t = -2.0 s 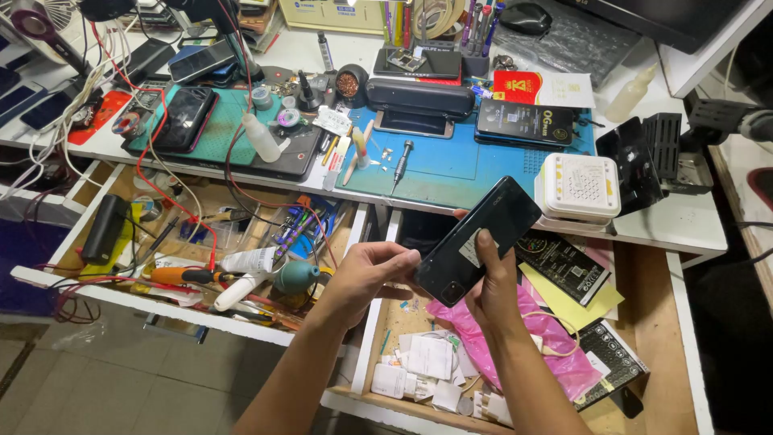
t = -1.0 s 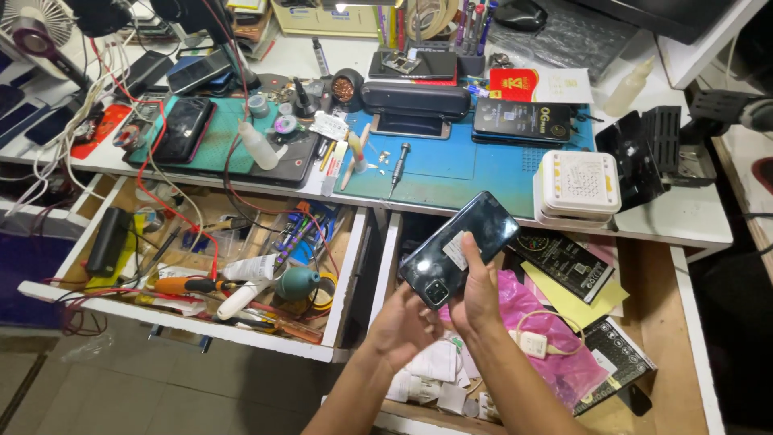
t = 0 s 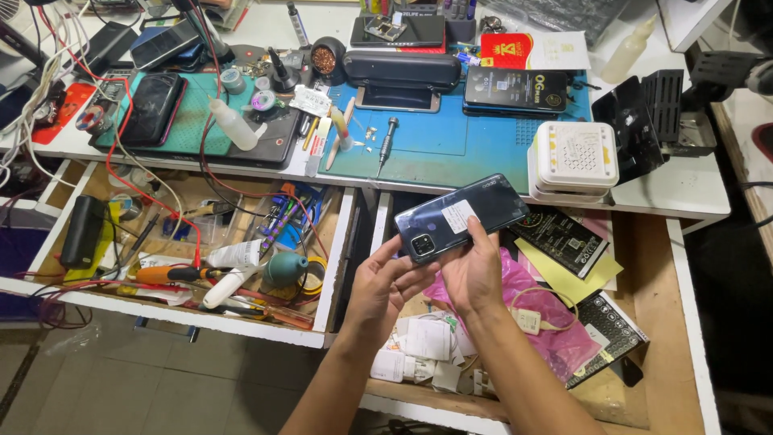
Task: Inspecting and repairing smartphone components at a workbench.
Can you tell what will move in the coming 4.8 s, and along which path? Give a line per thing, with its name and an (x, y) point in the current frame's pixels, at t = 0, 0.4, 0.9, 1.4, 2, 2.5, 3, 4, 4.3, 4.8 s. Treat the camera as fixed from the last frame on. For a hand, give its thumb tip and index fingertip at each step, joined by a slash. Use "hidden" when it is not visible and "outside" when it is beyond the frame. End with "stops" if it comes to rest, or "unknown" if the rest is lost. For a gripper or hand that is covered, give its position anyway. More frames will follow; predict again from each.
dark blue smartphone with white sticker: (460, 217) (464, 217) (464, 215) (434, 209) (428, 209) (404, 222) (428, 225) (401, 241) stops
left hand: (413, 258)/(413, 231) (420, 262)/(411, 229) (420, 259)/(409, 233) (394, 243)/(380, 215) (379, 228)/(377, 211) (326, 203)/(336, 198) (300, 229)/(318, 244) outside outside outside
right hand: (473, 219)/(476, 208) (469, 221)/(482, 204) (464, 223)/(481, 204) (471, 214)/(456, 205) (456, 221)/(438, 204) (471, 235)/(417, 212) (425, 233)/(429, 255) (404, 245)/(397, 242) (407, 244)/(432, 272) (408, 244)/(401, 244)

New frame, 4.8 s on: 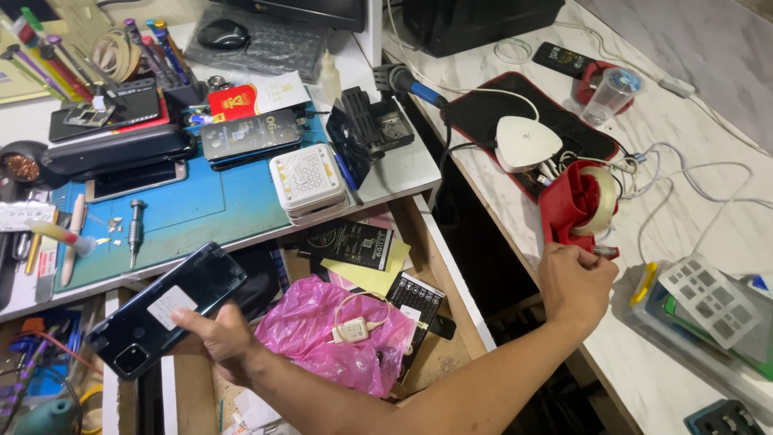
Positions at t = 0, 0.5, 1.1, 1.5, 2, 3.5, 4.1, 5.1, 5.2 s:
dark blue smartphone with white sticker: (168, 309) (207, 274) (232, 252) (212, 257) (199, 266) (256, 240) (247, 244) (240, 246) (238, 247)
small piece of clear tape: hidden (381, 226) (135, 320) (137, 319) (130, 323) (124, 295) (161, 289) stops
left hand: (603, 262)/(601, 271) (374, 235)/(385, 251) (129, 325)/(144, 319) (136, 323)/(143, 318) (125, 329)/(130, 326) (120, 293)/(133, 291) (156, 290)/(165, 289) (160, 290)/(162, 292) (156, 290)/(160, 293)
right hand: (172, 313)/(169, 315) (208, 275)/(199, 278) (232, 257)/(231, 244) (209, 256)/(216, 233) (187, 273)/(202, 247) (255, 248)/(263, 236) (243, 250)/(250, 238) (234, 250)/(242, 236) (232, 253)/(240, 239)

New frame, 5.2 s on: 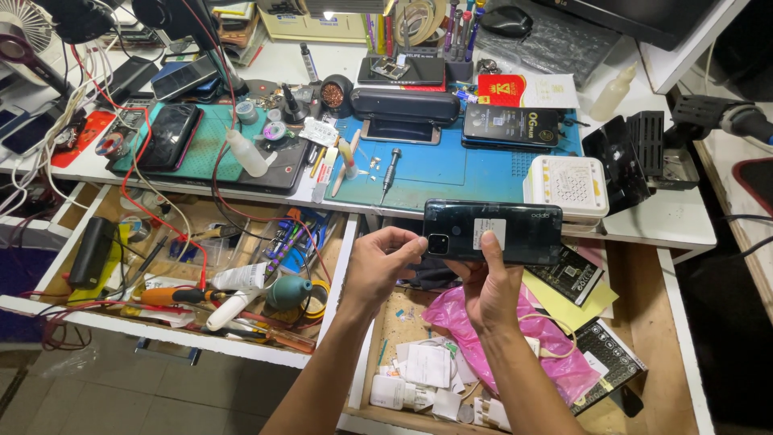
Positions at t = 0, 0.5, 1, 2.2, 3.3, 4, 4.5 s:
dark blue smartphone with white sticker: (492, 232) (490, 232) (483, 233) (452, 246) (439, 252) (442, 253) (456, 255)
left hand: (429, 241)/(421, 243) (431, 244)/(419, 226) (434, 236)/(443, 229) (440, 228)/(433, 185) outside outside outside
right hand: (486, 235)/(495, 225) (486, 238)/(489, 228) (483, 237)/(480, 229) (455, 243)/(449, 258) (444, 255)/(442, 276) (459, 255)/(443, 266) (459, 261)/(454, 263)

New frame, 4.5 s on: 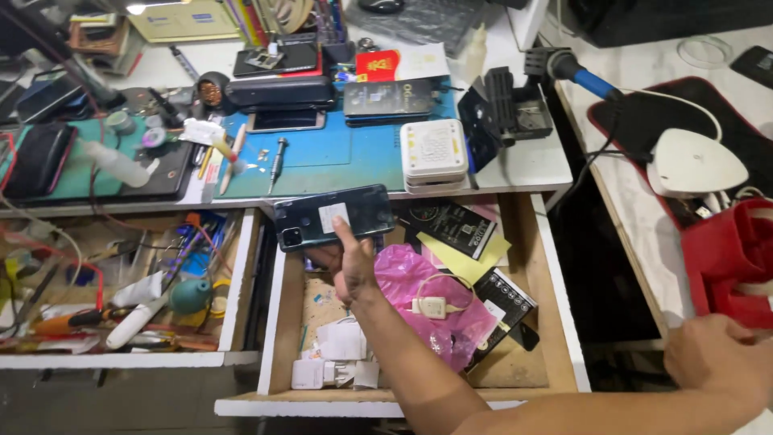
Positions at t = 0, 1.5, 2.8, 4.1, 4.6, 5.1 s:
dark blue smartphone with white sticker: (333, 216) (303, 266) (342, 235) (335, 235) stops
left hand: (765, 342)/(757, 340) (276, 222)/(258, 153) (324, 188)/(329, 187) (320, 189)/(319, 184) (316, 184)/(320, 180) (310, 174)/(316, 176)
right hand: (332, 220)/(337, 225) (347, 210)/(309, 217) (345, 192)/(345, 193) (333, 191)/(337, 196) (331, 187)/(336, 198) (341, 187)/(343, 191)

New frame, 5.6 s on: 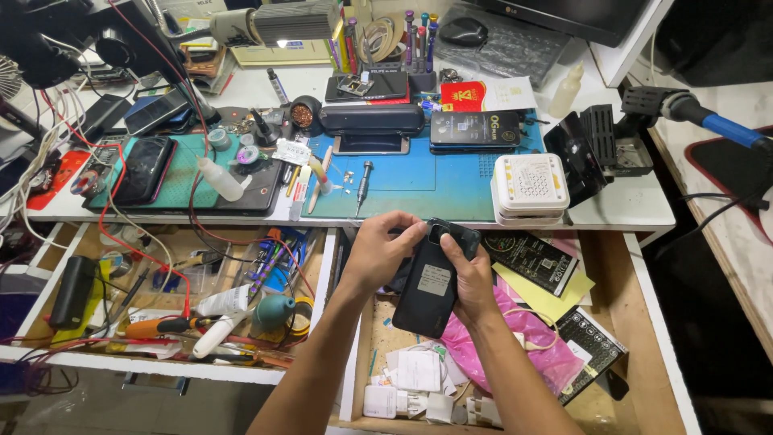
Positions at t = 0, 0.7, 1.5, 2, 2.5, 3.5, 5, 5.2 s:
dark blue smartphone with white sticker: (435, 278) (436, 277) (431, 280) (434, 278) (432, 279) (430, 281) (444, 256) (448, 258)
left hand: (423, 227)/(423, 225) (424, 226)/(423, 226) (420, 229)/(415, 226) (432, 223)/(425, 200) (427, 222)/(417, 197) (423, 249)/(400, 203) (453, 296)/(414, 221) (430, 319)/(429, 238)
right hand: (440, 232)/(440, 234) (440, 233)/(439, 238) (435, 234)/(438, 243) (443, 232)/(444, 234) (440, 234)/(441, 235) (441, 234)/(440, 241) (454, 230)/(455, 236) (471, 227)/(460, 226)

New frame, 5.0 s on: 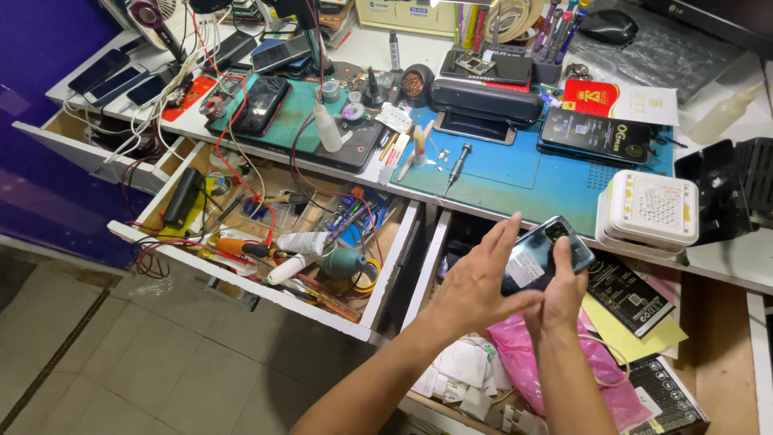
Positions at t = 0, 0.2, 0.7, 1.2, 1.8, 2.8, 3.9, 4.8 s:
dark blue smartphone with white sticker: (541, 256) (540, 260) (514, 194) (543, 192) (528, 195) stops
black smartphone in dark case: (258, 104) (258, 104) (258, 104) (258, 104) (258, 104) (261, 93) (320, 207) (256, 152)
red-edged black smartphone: hidden hidden hidden hidden hidden hidden (331, 212) (444, 273)
left hand: (542, 298)/(520, 212) (502, 315)/(527, 234) (504, 237)/(491, 161) (529, 234)/(532, 170) (251, 127)/(254, 119) (276, 115)/(239, 86) (313, 256)/(313, 186) (276, 179)/(226, 141)
right hand: (560, 233)/(556, 239) (576, 235)/(562, 231) (547, 236)/(527, 221) (545, 239)/(536, 231) (541, 246)/(542, 238) (553, 244)/(549, 240) (413, 276)/(401, 249) (475, 246)/(422, 247)

